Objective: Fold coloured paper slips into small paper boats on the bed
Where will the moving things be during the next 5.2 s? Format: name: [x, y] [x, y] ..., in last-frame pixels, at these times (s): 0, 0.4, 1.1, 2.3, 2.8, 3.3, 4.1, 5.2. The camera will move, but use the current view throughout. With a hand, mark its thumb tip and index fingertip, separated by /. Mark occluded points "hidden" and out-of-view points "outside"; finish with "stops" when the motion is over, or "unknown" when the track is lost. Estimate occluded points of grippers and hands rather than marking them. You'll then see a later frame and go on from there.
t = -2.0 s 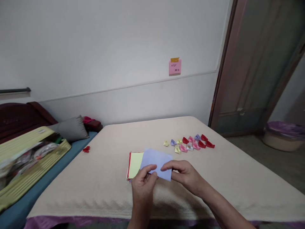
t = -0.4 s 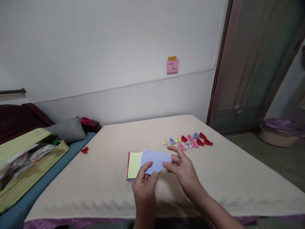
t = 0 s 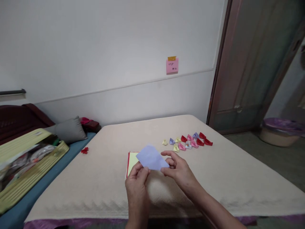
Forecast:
lavender paper slip: [152, 158] [151, 160] [158, 161] [157, 160] [157, 160] [153, 159] [155, 167] [154, 167]
left hand: [148, 166]/[144, 160] [147, 165]/[145, 166] [151, 166]/[153, 166] [154, 173]/[150, 165] [154, 169]/[141, 159] [149, 167]/[138, 160] [158, 170]/[158, 164] [156, 170]/[157, 166]
right hand: [162, 169]/[162, 156] [162, 175]/[158, 164] [165, 169]/[159, 152] [162, 165]/[167, 169] [162, 165]/[166, 156] [165, 158]/[168, 152] [163, 170]/[160, 156] [166, 166]/[165, 157]

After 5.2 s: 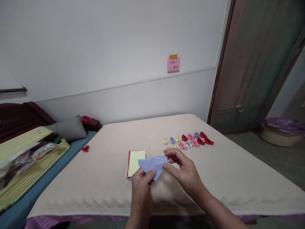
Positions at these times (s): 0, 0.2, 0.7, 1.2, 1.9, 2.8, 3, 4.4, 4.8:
left hand: [157, 168]/[157, 164] [157, 168]/[158, 163] [157, 169]/[158, 162] [158, 170]/[158, 164] [158, 169]/[160, 166] [151, 170]/[152, 171] [151, 169]/[152, 170] [159, 170]/[157, 168] [151, 166]/[152, 167]
right hand: [166, 164]/[165, 156] [165, 163]/[167, 156] [164, 165]/[166, 159] [163, 168]/[163, 160] [161, 170]/[161, 167] [166, 169]/[162, 169] [166, 167]/[163, 169] [159, 170]/[163, 173] [161, 167]/[164, 171]

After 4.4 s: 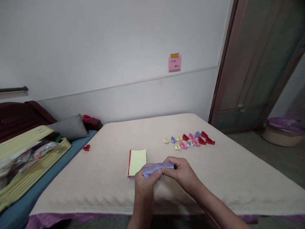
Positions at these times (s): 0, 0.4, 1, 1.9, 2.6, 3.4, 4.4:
lavender paper slip: [158, 168] [156, 168] [157, 166] [151, 156] [165, 157] [168, 172] [172, 179]
left hand: [161, 169]/[159, 167] [153, 165]/[153, 166] [146, 163]/[142, 160] [153, 159]/[154, 160] [165, 160]/[167, 160] [165, 172]/[165, 169] [162, 178]/[167, 177]
right hand: [161, 170]/[165, 173] [163, 167]/[166, 171] [166, 163]/[165, 163] [175, 150]/[173, 153] [172, 156]/[174, 160] [174, 173]/[173, 167] [181, 176]/[176, 176]

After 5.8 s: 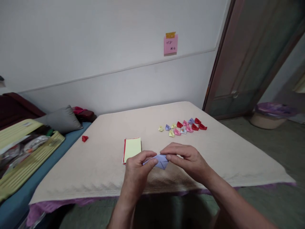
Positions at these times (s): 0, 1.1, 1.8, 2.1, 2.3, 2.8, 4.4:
lavender paper slip: [161, 162] [159, 157] [160, 158] [163, 160] [162, 160] [162, 160] [159, 155]
left hand: [157, 159]/[157, 155] [158, 157]/[157, 153] [159, 158]/[161, 152] [160, 157]/[162, 162] [158, 156]/[159, 161] [157, 155]/[156, 161] [157, 156]/[153, 155]
right hand: [168, 157]/[161, 154] [170, 155]/[167, 158] [168, 156]/[164, 160] [166, 157]/[166, 160] [168, 154]/[167, 157] [169, 146]/[164, 148] [162, 157]/[163, 156]

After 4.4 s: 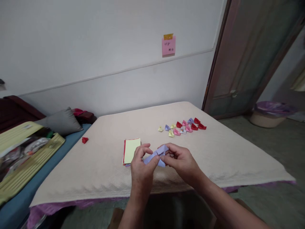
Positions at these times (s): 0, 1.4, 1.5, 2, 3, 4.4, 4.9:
lavender paper slip: [158, 155] [158, 155] [158, 155] [159, 154] [162, 152] [169, 161] [169, 164]
left hand: [156, 156]/[152, 155] [158, 157]/[153, 159] [157, 158]/[153, 159] [154, 156]/[159, 155] [160, 151]/[161, 153] [162, 152]/[164, 157] [164, 154]/[164, 157]
right hand: [161, 156]/[161, 156] [161, 156]/[159, 154] [161, 156]/[159, 153] [160, 155]/[157, 152] [161, 154]/[160, 160] [168, 149]/[164, 153] [167, 153]/[165, 156]

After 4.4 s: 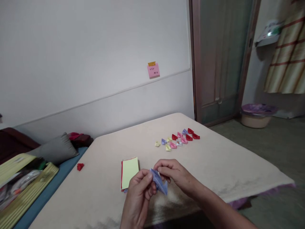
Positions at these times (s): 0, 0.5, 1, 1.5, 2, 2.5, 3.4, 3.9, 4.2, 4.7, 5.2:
lavender paper slip: [160, 182] [160, 185] [160, 186] [159, 181] [160, 181] [152, 170] [152, 169] [154, 171] [156, 174] [153, 173] [158, 180]
right hand: [158, 169]/[155, 173] [157, 173]/[156, 176] [156, 176]/[156, 176] [159, 171]/[156, 174] [157, 176]/[156, 174] [158, 175]/[155, 178] [157, 172]/[154, 172] [158, 168]/[157, 176] [157, 168]/[159, 170] [159, 174]/[153, 176] [158, 173]/[155, 174]

